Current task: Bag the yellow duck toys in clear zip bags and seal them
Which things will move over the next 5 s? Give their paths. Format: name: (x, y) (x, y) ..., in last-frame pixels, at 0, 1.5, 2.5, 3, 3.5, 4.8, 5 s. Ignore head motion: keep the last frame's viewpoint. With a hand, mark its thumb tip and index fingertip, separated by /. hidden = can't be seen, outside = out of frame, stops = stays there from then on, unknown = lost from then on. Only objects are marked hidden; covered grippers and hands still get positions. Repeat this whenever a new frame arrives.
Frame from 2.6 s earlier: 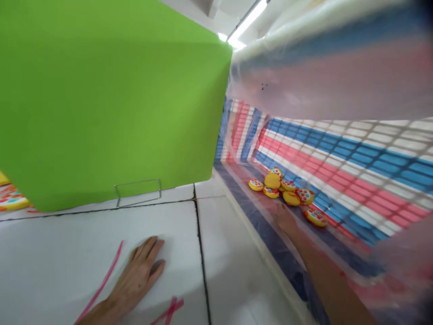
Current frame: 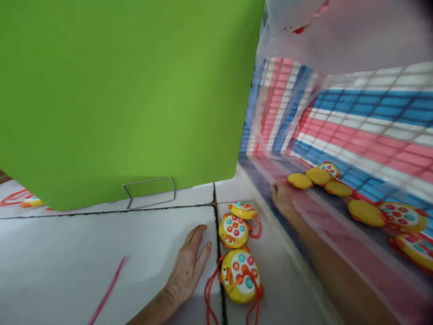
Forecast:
yellow duck toy: (329, 170) (329, 170) (329, 170) (329, 170) (329, 170) (304, 182) (299, 188)
yellow duck toy: (366, 213) (275, 205) (266, 274) stops
yellow duck toy: (403, 217) (323, 217) (206, 321) stops
yellow duck toy: (416, 248) (416, 248) (404, 212) (309, 194) (259, 248) stops
left hand: (209, 244)/(208, 228) (209, 243)/(207, 228) (210, 243)/(209, 231) (211, 244)/(210, 233) (210, 248)/(212, 234) (210, 251)/(214, 239) (208, 252)/(214, 241)
right hand: (266, 190)/(268, 189) (286, 218)/(288, 218) (396, 213)/(417, 214) (316, 195)/(313, 186) unknown

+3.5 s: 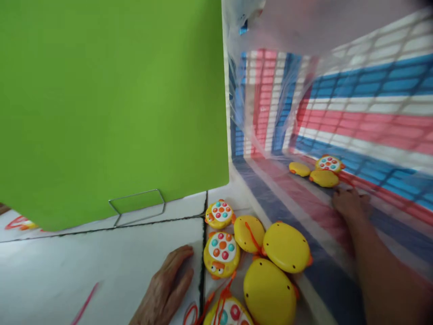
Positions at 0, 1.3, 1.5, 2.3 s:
yellow duck toy: (329, 164) (305, 183) (298, 190) hidden

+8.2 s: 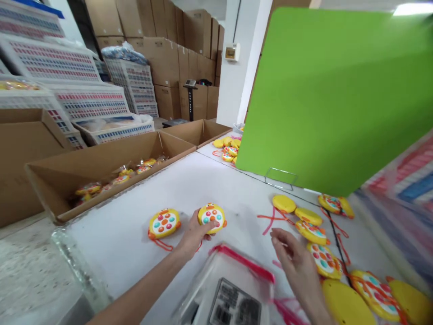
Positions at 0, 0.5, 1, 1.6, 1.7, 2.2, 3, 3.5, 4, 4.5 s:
yellow duck toy: (212, 218) (212, 212) (212, 207) stops
yellow duck toy: (284, 203) hidden hidden (242, 269) (242, 272) (239, 278) (190, 220) stops
yellow duck toy: (348, 305) (348, 305) (348, 305) (348, 305) (348, 305) (348, 305) (343, 288) (264, 269) (258, 271) (246, 261)

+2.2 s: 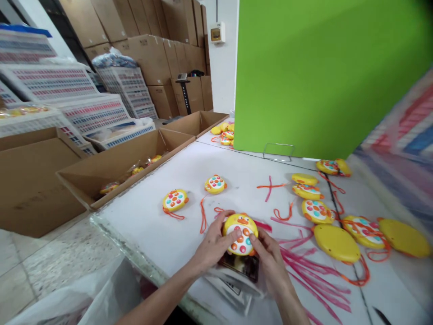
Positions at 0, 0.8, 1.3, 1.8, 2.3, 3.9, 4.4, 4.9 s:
yellow duck toy: (240, 234) (195, 197) stops
yellow duck toy: (336, 242) (324, 225) (248, 211) (244, 213) (234, 208) (207, 204) stops
yellow duck toy: (317, 211) (317, 211) (317, 211) (317, 211) (317, 211) hidden hidden (232, 212)
left hand: (239, 230)/(236, 214) (224, 210)/(227, 207) (256, 219)/(245, 200) (241, 208)/(241, 202) (232, 209)/(228, 198) (249, 208)/(253, 193) (205, 175)/(209, 168) (218, 199)/(229, 200)
right hand: (251, 235)/(244, 228) (340, 229)/(337, 220) (257, 203)/(254, 194) (255, 204)/(249, 194) (240, 213)/(242, 192) unknown

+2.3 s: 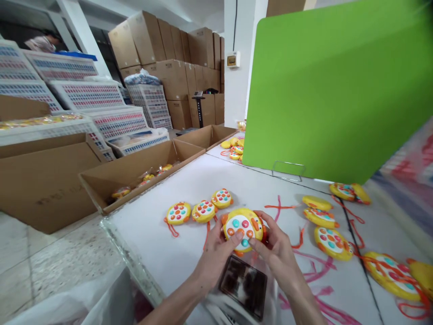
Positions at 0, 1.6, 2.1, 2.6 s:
yellow duck toy: (243, 229) (215, 221) stops
yellow duck toy: (332, 243) hidden hidden (240, 230)
left hand: (241, 231)/(237, 217) (258, 229)/(262, 213) (215, 192)/(220, 184) (227, 217)/(238, 219)

